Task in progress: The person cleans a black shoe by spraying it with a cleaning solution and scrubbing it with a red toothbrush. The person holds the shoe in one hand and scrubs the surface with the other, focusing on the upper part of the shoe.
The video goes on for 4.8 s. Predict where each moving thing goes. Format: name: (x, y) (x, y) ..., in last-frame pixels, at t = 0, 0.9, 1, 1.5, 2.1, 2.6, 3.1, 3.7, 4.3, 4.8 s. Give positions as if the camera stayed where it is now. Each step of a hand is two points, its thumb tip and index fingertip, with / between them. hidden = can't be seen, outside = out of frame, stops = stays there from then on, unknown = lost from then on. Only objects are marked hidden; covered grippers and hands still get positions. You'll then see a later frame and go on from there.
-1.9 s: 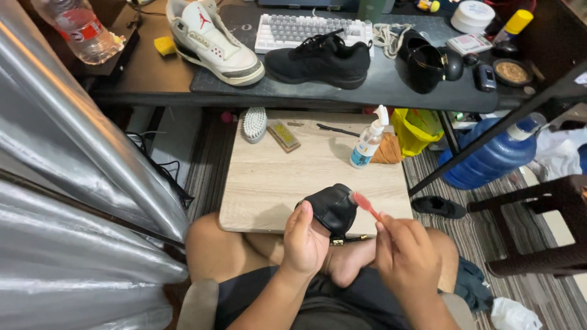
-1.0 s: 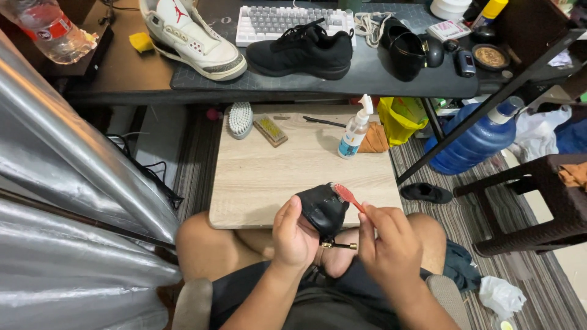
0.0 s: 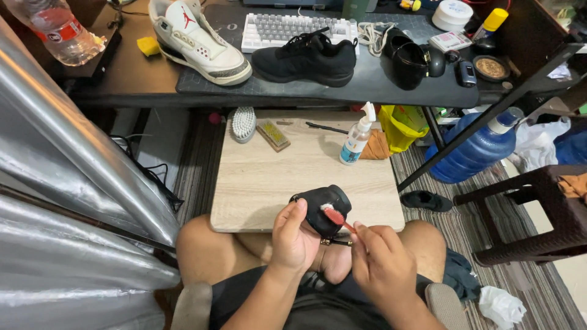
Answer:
small black leather shoe with buckle strap: (322, 209) (320, 205) (320, 206) (323, 203) (323, 196) (323, 195) (326, 197) (326, 194) (327, 195) (325, 199)
red toothbrush: (349, 227) (353, 223) (363, 215) (358, 217) (343, 222) (364, 212) (363, 205) (339, 222) (357, 207) (364, 203)
left hand: (303, 201)/(323, 197) (298, 198)/(323, 189) (298, 199)/(322, 189) (300, 195)/(324, 183) (297, 191)/(325, 181) (306, 198)/(319, 178) (309, 196)/(314, 209) (305, 195)/(321, 209) (309, 197)/(312, 211) (306, 199)/(309, 217)
right hand: (355, 236)/(357, 226) (358, 232)/(359, 221) (369, 224)/(367, 216) (361, 228)/(361, 217) (352, 234)/(350, 221) (370, 220)/(368, 212) (367, 216)/(367, 208) (346, 230)/(347, 223) (363, 216)/(363, 209) (369, 211)/(369, 205)

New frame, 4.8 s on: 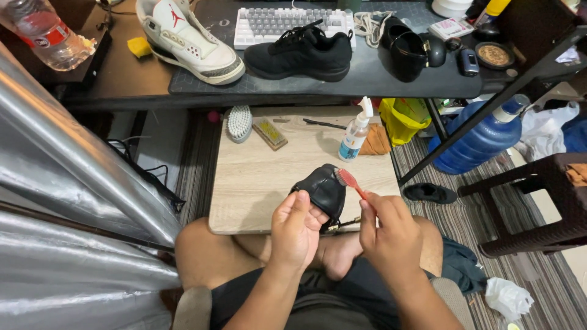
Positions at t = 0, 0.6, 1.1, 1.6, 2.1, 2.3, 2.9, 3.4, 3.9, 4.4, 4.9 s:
red toothbrush: (361, 193) (355, 196) (346, 205) (340, 210) (335, 215) (356, 200) (358, 194) (354, 197) (345, 211) (330, 221) (339, 211)
left hand: (303, 192)/(307, 209) (302, 192)/(306, 212) (300, 190)/(305, 213) (303, 190)/(309, 202) (300, 189)/(312, 199) (303, 191)/(306, 209) (305, 193)/(307, 210) (304, 192)/(306, 213) (297, 190)/(308, 199) (292, 191)/(303, 205) (290, 193)/(304, 198)
right hand: (367, 202)/(366, 196) (359, 207)/(360, 199) (352, 214)/(350, 207) (349, 219)/(346, 213) (341, 224)/(343, 215) (361, 209)/(360, 201) (363, 205)/(363, 198) (359, 207)/(360, 199) (350, 218)/(352, 211) (340, 230)/(341, 227) (345, 219)/(347, 216)

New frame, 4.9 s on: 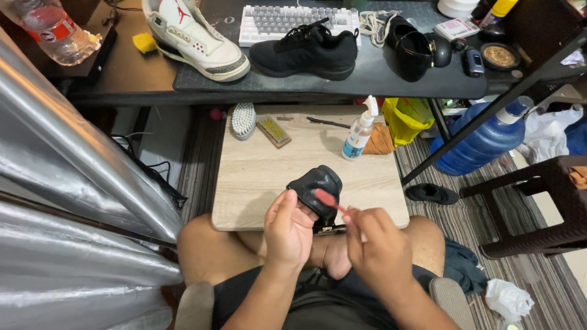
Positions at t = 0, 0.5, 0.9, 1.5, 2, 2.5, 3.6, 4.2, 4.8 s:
small black leather shoe with buckle strap: (316, 190) (308, 188) (309, 193) (310, 194) (308, 195) (306, 195) (299, 192) stops
red toothbrush: (342, 210) (356, 201) (352, 203) (348, 210) (341, 216) (334, 216) (328, 220) (350, 204) (328, 220)
left hand: (293, 191)/(307, 196) (294, 195)/(307, 172) (291, 197)/(305, 177) (292, 197)/(309, 178) (287, 194)/(307, 179) (283, 192)/(303, 182) (272, 187)/(293, 174) (289, 204)/(301, 180) (286, 201)/(299, 182)
right hand: (348, 218)/(350, 215) (361, 211)/(361, 204) (359, 214)/(360, 211) (354, 220)/(353, 214) (345, 226)/(347, 220) (343, 229)/(342, 224) (334, 229)/(335, 220) (353, 214)/(352, 206) (333, 229)/(333, 222)

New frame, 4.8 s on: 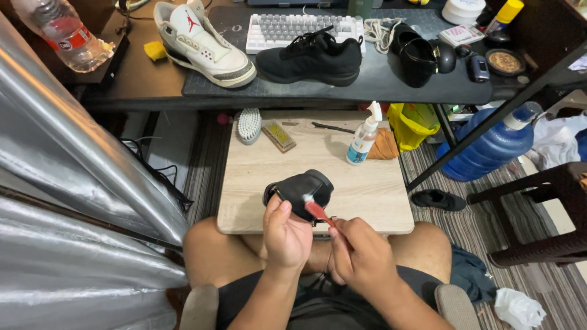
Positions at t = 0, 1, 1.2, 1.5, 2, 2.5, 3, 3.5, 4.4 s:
red toothbrush: (330, 223) (340, 216) (348, 210) (358, 213) (356, 207) (342, 215) (345, 206) (349, 203) (341, 208)
left hand: (288, 204)/(302, 184) (294, 197)/(305, 183) (297, 197)/(311, 180) (298, 196)/(311, 178) (293, 191)/(297, 195) (293, 193)/(299, 185) (290, 191)/(302, 178) stops
right hand: (335, 232)/(334, 225) (345, 227)/(346, 224) (351, 220)/(350, 218) (358, 221)/(358, 216) (357, 217)/(359, 211) (343, 225)/(342, 217) (348, 217)/(347, 211) (350, 213)/(351, 207) (345, 220)/(343, 213)

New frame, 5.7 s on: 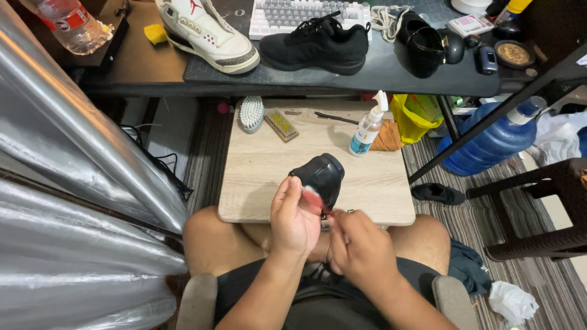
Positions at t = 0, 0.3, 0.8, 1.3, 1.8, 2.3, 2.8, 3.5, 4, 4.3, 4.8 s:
small black leather shoe with buckle strap: (318, 180) (316, 182) (320, 182) (323, 187) (324, 188) (329, 191) (336, 195) (339, 195) stops
red toothbrush: (327, 211) (357, 189) (349, 190) (367, 182) (374, 179) (377, 178) (383, 178) (363, 200) (362, 202) (388, 183) (387, 184)
left hand: (295, 177)/(295, 195) (296, 179)/(311, 171) (299, 180)/(312, 178) (299, 185)/(311, 181) (302, 180)/(315, 176) (305, 186)/(317, 180) (314, 184)/(327, 182) (323, 194)/(335, 192) (328, 192)/(340, 193) (325, 193)/(337, 196) (322, 192)/(336, 189)
right hand: (333, 224)/(333, 216) (361, 200)/(358, 193) (356, 198)/(355, 195) (378, 185)/(373, 183) (393, 175)/(382, 182) (396, 170)/(384, 177) (390, 178)/(386, 170) (373, 178)/(377, 191) (370, 184)/(377, 189) (397, 162)/(407, 172) (401, 162)/(401, 171)

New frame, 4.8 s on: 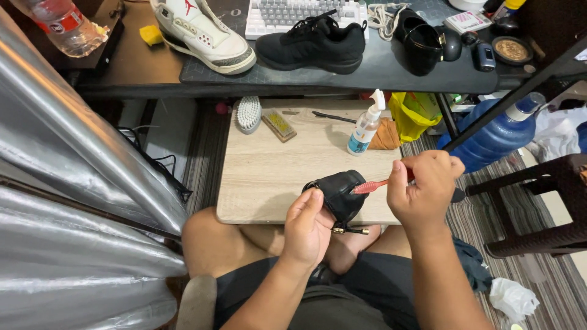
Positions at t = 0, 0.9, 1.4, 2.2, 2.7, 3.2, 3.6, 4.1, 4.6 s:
red toothbrush: (384, 182) (380, 188) (359, 199) (369, 191) (356, 200) (355, 201) (367, 193) (367, 195) (356, 204)
left hand: (319, 191)/(333, 188) (314, 192)/(328, 190) (313, 189)/(327, 182) (315, 188)/(328, 181) (312, 188)/(325, 189) (312, 192)/(325, 193) (314, 192)/(327, 194) (317, 194)/(330, 196) (313, 195)/(325, 199)
right hand: (398, 160)/(398, 169) (397, 167)/(396, 176) (372, 177)/(375, 189) (388, 174)/(389, 187) (369, 182)/(373, 197) (368, 180)/(371, 195) (382, 174)/(382, 187) (382, 179)/(381, 191) (368, 187)/(371, 200)

